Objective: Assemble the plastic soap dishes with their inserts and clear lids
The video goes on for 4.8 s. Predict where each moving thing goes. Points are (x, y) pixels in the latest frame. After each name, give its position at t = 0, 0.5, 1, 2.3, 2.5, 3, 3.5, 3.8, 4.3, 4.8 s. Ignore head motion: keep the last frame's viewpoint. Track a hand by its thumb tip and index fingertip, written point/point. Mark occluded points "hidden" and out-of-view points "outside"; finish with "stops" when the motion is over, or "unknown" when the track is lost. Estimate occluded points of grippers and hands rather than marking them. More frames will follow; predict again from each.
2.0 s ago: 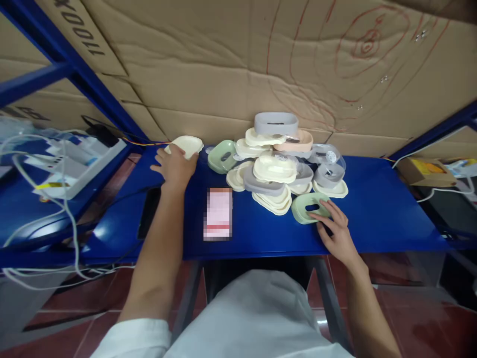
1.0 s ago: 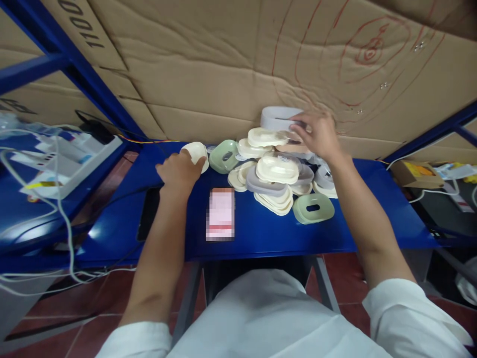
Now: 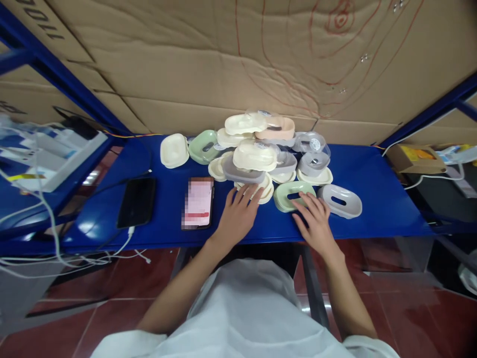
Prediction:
green slotted insert: (294, 196) (294, 196) (294, 196) (256, 228) (261, 226) (251, 226) (249, 222) (251, 219) (252, 220) (267, 217)
gray slotted insert: (341, 201) (341, 201) (341, 201) (333, 198) (329, 199) (321, 197) stops
cream oval soap dish base: (258, 194) (256, 193) (247, 221) (257, 229) (262, 228) (252, 227) (252, 223) (254, 220) (255, 223) (271, 223)
clear lid with sticker: hidden hidden hidden (260, 150) (260, 150) (260, 150) (263, 151) (273, 157) (250, 217) (266, 216)
left hand: (255, 205)/(266, 190) (239, 179)/(241, 173) (241, 186)/(244, 176) (243, 244)/(248, 231) (249, 243)/(252, 233) (241, 245)/(242, 234) (240, 241)/(241, 231) (242, 236)/(241, 217) (245, 238)/(237, 208) (248, 242)/(241, 210)
right hand: (296, 217)/(290, 202) (255, 194)/(252, 192) (261, 241)/(251, 235) (329, 209)/(333, 195) (325, 213)/(326, 203) (282, 211)/(273, 198) (267, 175)/(270, 155) (270, 171)/(275, 153) (263, 238)/(260, 218) (282, 233)/(283, 216)

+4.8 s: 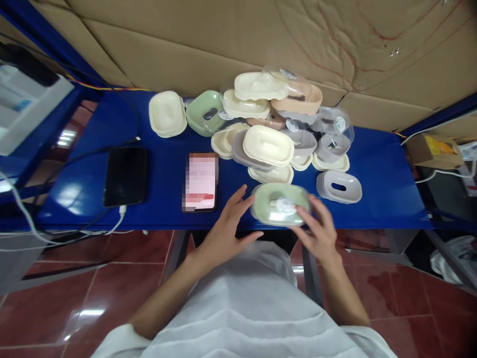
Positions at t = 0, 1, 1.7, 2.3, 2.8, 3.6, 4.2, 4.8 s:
green slotted insert: (281, 205) (376, 167) stops
gray slotted insert: (339, 187) (304, 203) (235, 216) (258, 206) (262, 207) (263, 203) (265, 205) (291, 209)
clear lid with sticker: (282, 205) (379, 164) stops
cream oval soap dish base: (268, 145) (268, 145) (271, 186) (259, 208) (261, 209) (258, 201) (262, 206) (294, 211)
clear lid with sticker: (298, 131) (298, 131) (298, 131) (298, 131) (296, 138) (300, 146) (265, 202) (293, 207)
left hand: (258, 229)/(254, 196) (270, 232)/(279, 214) (218, 238)/(218, 238) (245, 225)/(251, 219) (250, 223)/(253, 218) (252, 221)/(254, 212) (255, 223)/(254, 196) (261, 223)/(263, 193)
right hand: (294, 221)/(303, 207) (301, 221)/(299, 210) (283, 212)/(276, 203) (270, 229)/(264, 217) (293, 148)/(300, 134) (303, 159)/(313, 150) (270, 224)/(273, 205) (297, 229)/(307, 214)

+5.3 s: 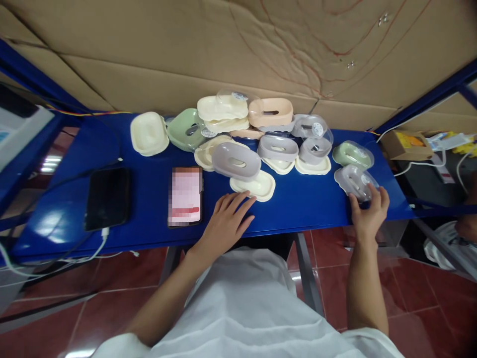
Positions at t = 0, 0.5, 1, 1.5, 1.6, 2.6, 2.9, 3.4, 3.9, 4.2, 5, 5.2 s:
gray slotted insert: (356, 183) (350, 167) (350, 167) (350, 167) (350, 167) (350, 167) (350, 167) (351, 168) (350, 156) (346, 153) (344, 157) (344, 157)
clear lid with sticker: (358, 181) (352, 165) (352, 165) (352, 165) (352, 165) (352, 165) (352, 165) (353, 166) (352, 154) (348, 150) stops
cream oval soap dish base: (253, 185) (261, 198) (243, 214) (243, 204) (244, 203) (241, 205) (247, 204) (253, 205) (255, 203) (259, 203) hidden hidden
gray slotted insert: (236, 161) (236, 161) (245, 198) (243, 203) (244, 202) (243, 203) (248, 202) (254, 204) (256, 203) (260, 203) (352, 152) (357, 136)
clear lid with sticker: (233, 103) (233, 103) (233, 103) (233, 103) (233, 103) (242, 200) (247, 200) (255, 202) (257, 200) (261, 201) (355, 148) (359, 133)
left hand: (252, 215)/(257, 199) (246, 217)/(253, 207) (234, 220)/(237, 207) (235, 222)/(243, 217) (235, 221)/(242, 216) (239, 222)/(232, 197) (242, 222)/(238, 197) (246, 219)/(242, 199) (247, 219)/(242, 198) (251, 220)/(246, 201) (251, 220)/(252, 200) (252, 220)/(254, 204)
right hand: (350, 194)/(369, 184) (275, 195)/(266, 182) (268, 218)/(256, 207) (267, 207)/(257, 194) (266, 179)/(260, 160) (256, 224)/(250, 203) (260, 223)/(256, 202) (366, 169)/(378, 164) unknown

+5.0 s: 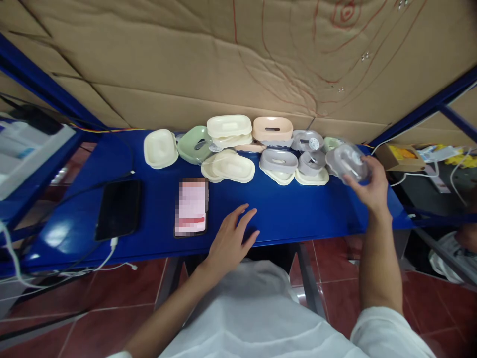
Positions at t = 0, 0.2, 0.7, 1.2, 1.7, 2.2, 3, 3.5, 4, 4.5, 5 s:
gray slotted insert: (347, 164) (351, 149) stops
clear lid with sticker: (350, 160) (353, 146) stops
cream oval soap dish base: (234, 167) (234, 167) (234, 168) (257, 214) (253, 211) (256, 219) (252, 217) (256, 220) hidden hidden hidden
gray slotted insert: (279, 161) (279, 161) (278, 160) (259, 199) (254, 208) (257, 219) (254, 215) (257, 219) (349, 198) (353, 194) (353, 194)
clear lid with sticker: hidden hidden hidden (220, 163) (220, 163) (218, 166) (255, 212) (259, 216) (351, 195) (355, 191) (355, 191)
cream oval soap dish base: (279, 176) (279, 176) (279, 176) (279, 176) (279, 176) (279, 176) (279, 176) (279, 176) (279, 176) (274, 176) (252, 208)
gray slotted insert: (312, 163) (312, 163) (312, 163) (312, 163) (312, 163) (312, 163) (312, 163) (312, 163) (312, 163) (312, 163) (302, 171)
left hand: (254, 230)/(255, 210) (255, 230)/(257, 214) (254, 200)/(257, 182) (245, 222)/(255, 206) (243, 227)/(249, 220) (248, 237)/(250, 230) (248, 236)/(244, 210) (249, 238)/(249, 214) (249, 227)/(253, 209) (260, 207)/(270, 189) (243, 226)/(246, 222)
right hand: (342, 176)/(359, 159) (345, 155)/(362, 142) (283, 173)/(280, 162) (266, 220)/(259, 211) (263, 227)/(253, 218) (216, 171)/(210, 156) (260, 236)/(248, 224) (266, 238)/(258, 219) (351, 212)/(354, 195) (275, 199)/(267, 187) (292, 178)/(291, 171)

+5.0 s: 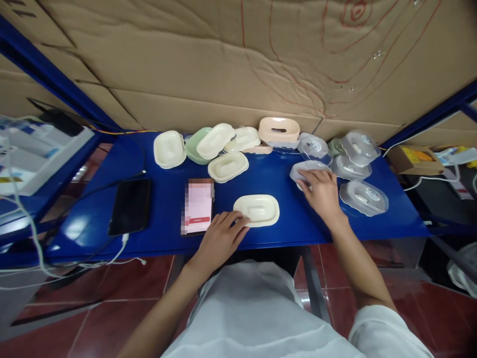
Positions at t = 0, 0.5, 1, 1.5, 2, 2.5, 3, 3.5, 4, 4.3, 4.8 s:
cream oval soap dish base: (256, 210) (255, 215) (258, 210) (258, 210) (258, 211) (259, 212) (260, 214) (260, 213) (259, 214) (259, 214) (269, 216)
gray slotted insert: (309, 173) (252, 190) (257, 206) (259, 208) (259, 211) (259, 211) (259, 213) (260, 212) (260, 212) (261, 213) (270, 215)
clear lid with sticker: (317, 147) (317, 147) (317, 147) (298, 168) (269, 180) (275, 197) (265, 204) (271, 196) (262, 210) (263, 211) (272, 212)
left hand: (247, 227)/(250, 223) (246, 229)/(247, 214) (245, 229)/(250, 217) (249, 228)/(250, 219) (249, 230)/(251, 219) (250, 230)/(250, 213) (252, 231)/(249, 207) (251, 231)/(248, 214) (252, 230)/(246, 206) (252, 232)/(246, 210) (254, 236)/(250, 212)
right hand: (298, 180)/(297, 173) (267, 209)/(258, 192) (272, 225)/(263, 218) (295, 187)/(287, 174) (272, 193)/(267, 176) (282, 211)/(278, 192) (274, 220)/(270, 201) (281, 208)/(277, 192) (270, 233)/(264, 215) (270, 234)/(262, 216) (283, 233)/(278, 215)

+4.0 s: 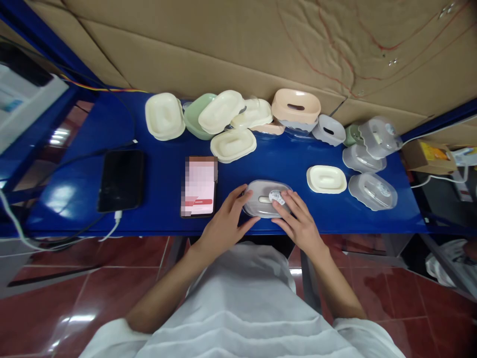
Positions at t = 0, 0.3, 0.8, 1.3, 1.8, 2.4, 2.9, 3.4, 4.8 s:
cream oval soap dish base: (267, 200) (267, 201) (277, 204) hidden hidden hidden hidden hidden hidden
gray slotted insert: (268, 199) (269, 200) (278, 203) (388, 188) (388, 181) stops
clear lid with sticker: (270, 197) (271, 198) (281, 200) (392, 185) (391, 178) stops
cream oval soap dish base: (326, 179) (326, 179) (326, 179) (326, 179) (326, 179) (285, 166) (294, 152) (286, 140) (289, 142)
cream oval soap dish base: (233, 144) (233, 144) (233, 144) (233, 144) (233, 144) (239, 146) (254, 171) (260, 174) (258, 174)
left hand: (257, 217)/(254, 191) (257, 218)/(253, 195) (259, 222)/(257, 198) (256, 217)/(260, 199) (255, 217)/(260, 203) (240, 172)/(244, 161) (245, 188)/(248, 189) (251, 192)/(253, 191) (247, 187)/(245, 184)
right hand: (275, 220)/(274, 202) (275, 221)/(272, 204) (289, 221)/(289, 203) (383, 201)/(403, 190) (369, 197)/(416, 185) (284, 175)/(277, 167) (293, 162)/(287, 158) (290, 164)/(280, 151) (236, 134)/(234, 90)

